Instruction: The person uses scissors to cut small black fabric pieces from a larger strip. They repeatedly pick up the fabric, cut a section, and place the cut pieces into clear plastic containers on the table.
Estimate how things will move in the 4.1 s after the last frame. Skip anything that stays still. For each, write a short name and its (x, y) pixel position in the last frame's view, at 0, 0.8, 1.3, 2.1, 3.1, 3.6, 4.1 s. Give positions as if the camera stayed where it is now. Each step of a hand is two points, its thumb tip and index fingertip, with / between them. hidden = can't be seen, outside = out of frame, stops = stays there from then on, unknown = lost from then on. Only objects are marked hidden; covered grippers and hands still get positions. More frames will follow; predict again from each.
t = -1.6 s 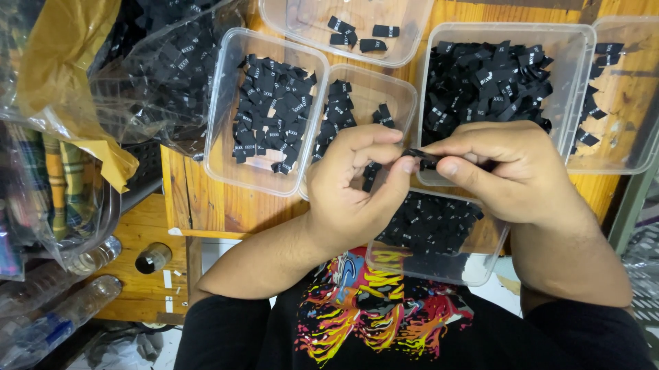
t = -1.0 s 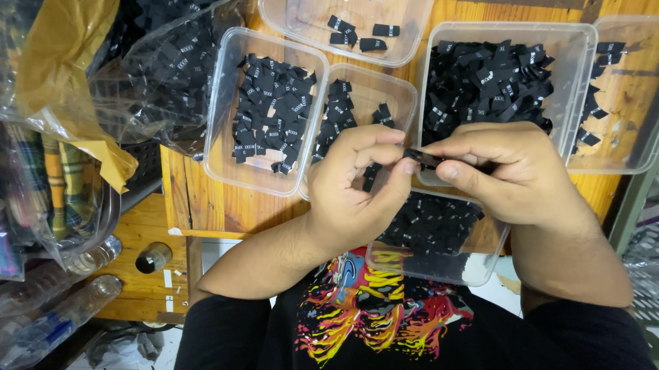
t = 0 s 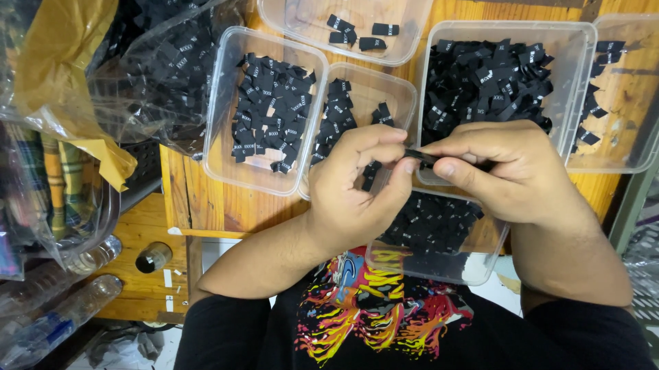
black thread snips: (463, 159) (463, 161) (463, 161) (463, 161) (464, 161) (463, 161) (476, 146)
right hand: (436, 165)/(420, 151) (434, 166)/(418, 152) (434, 166)/(419, 152) (434, 167)/(421, 153) (436, 165)/(421, 153) (435, 164)/(421, 153) (459, 154)/(442, 129)

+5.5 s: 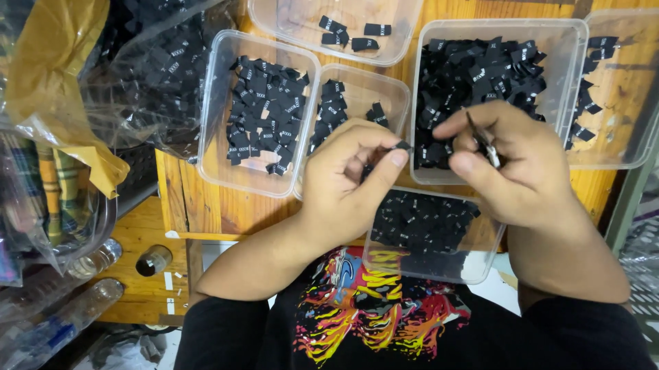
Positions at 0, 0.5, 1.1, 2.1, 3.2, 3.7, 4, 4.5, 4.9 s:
black thread snips: (484, 141) (442, 158) (437, 158) (434, 158) (435, 158) (495, 124) (509, 100) (501, 104) (501, 105)
left hand: (399, 153)/(400, 147) (394, 153)/(399, 144) (400, 158)/(404, 149) (402, 156)/(409, 151) (402, 160)/(410, 152) (311, 137)/(317, 118) (253, 125)/(252, 122) (268, 159)/(277, 162) (212, 130)/(235, 133)
right hand: (458, 153)/(440, 135) (429, 174)/(429, 148) (425, 176)/(424, 147) (421, 174)/(421, 149) (424, 174)/(422, 149) (476, 130)/(468, 111) (469, 108)/(487, 80) (463, 112)/(478, 88) (487, 108)/(482, 88)

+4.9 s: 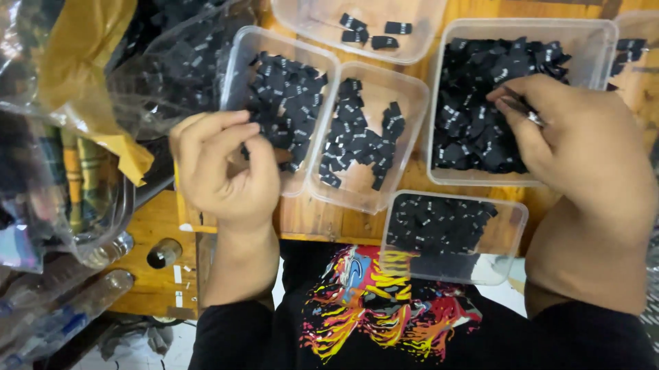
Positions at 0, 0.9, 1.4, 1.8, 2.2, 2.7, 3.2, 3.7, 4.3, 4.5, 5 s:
black thread snips: (523, 109) (468, 126) (546, 107) (562, 118) (541, 113) (555, 105) (572, 99) (583, 140) (568, 126) (564, 122) (550, 123)
small black fabric label: hidden hidden (488, 111) (507, 124) (491, 120) (476, 125) (472, 134) (486, 136) (490, 131) (491, 133) (493, 138)
small black fabric piece: hidden hidden hidden hidden hidden (502, 116) (511, 111) (515, 133) (514, 138) (510, 141) (501, 136)
left hand: (235, 127)/(259, 131) (257, 157)/(282, 179) (439, 149)/(450, 123) (502, 126)/(510, 115) (483, 122)/(494, 110) (471, 128)/(484, 117) (466, 128)/(485, 126) (476, 131)/(487, 132) (457, 133)/(489, 139) (455, 133)/(489, 142) (457, 136)/(491, 146)
right hand: (508, 111)/(504, 91) (474, 131)/(473, 116) (485, 117)/(508, 123) (491, 134)/(507, 140) (509, 120)/(494, 122) (508, 116)/(508, 115) (511, 105)/(521, 104) (523, 119)/(530, 126) (496, 144)/(529, 118) (495, 160)/(508, 107) (494, 153)/(499, 116)

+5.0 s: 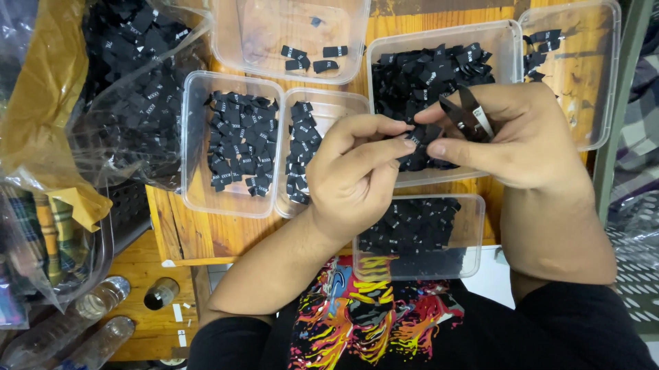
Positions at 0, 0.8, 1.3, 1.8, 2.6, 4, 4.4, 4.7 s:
black thread snips: (470, 116) (475, 106) (493, 96) (475, 110) (485, 93) (507, 86) (503, 87) (503, 91)
small black fabric label: (414, 138) (412, 134) (410, 125) (418, 123) (413, 118) (402, 127) (411, 138) (414, 148)
small black fabric piece: (431, 134) (438, 138) (452, 119) (430, 122) (454, 102) (483, 98) (477, 103) (475, 107)
left hand: (384, 141)/(412, 145) (395, 139)/(404, 134) (400, 134)/(404, 130) (407, 135)/(412, 128) (406, 134)/(411, 125) (398, 134)/(394, 119) (403, 145)/(403, 135) (413, 151)/(408, 149)
right hand: (428, 150)/(426, 116) (445, 133)/(447, 128) (441, 122)/(459, 111) (430, 123)/(433, 113) (442, 103)/(438, 103) (466, 102)/(461, 98) (461, 108)/(459, 101) (460, 114)/(459, 105)

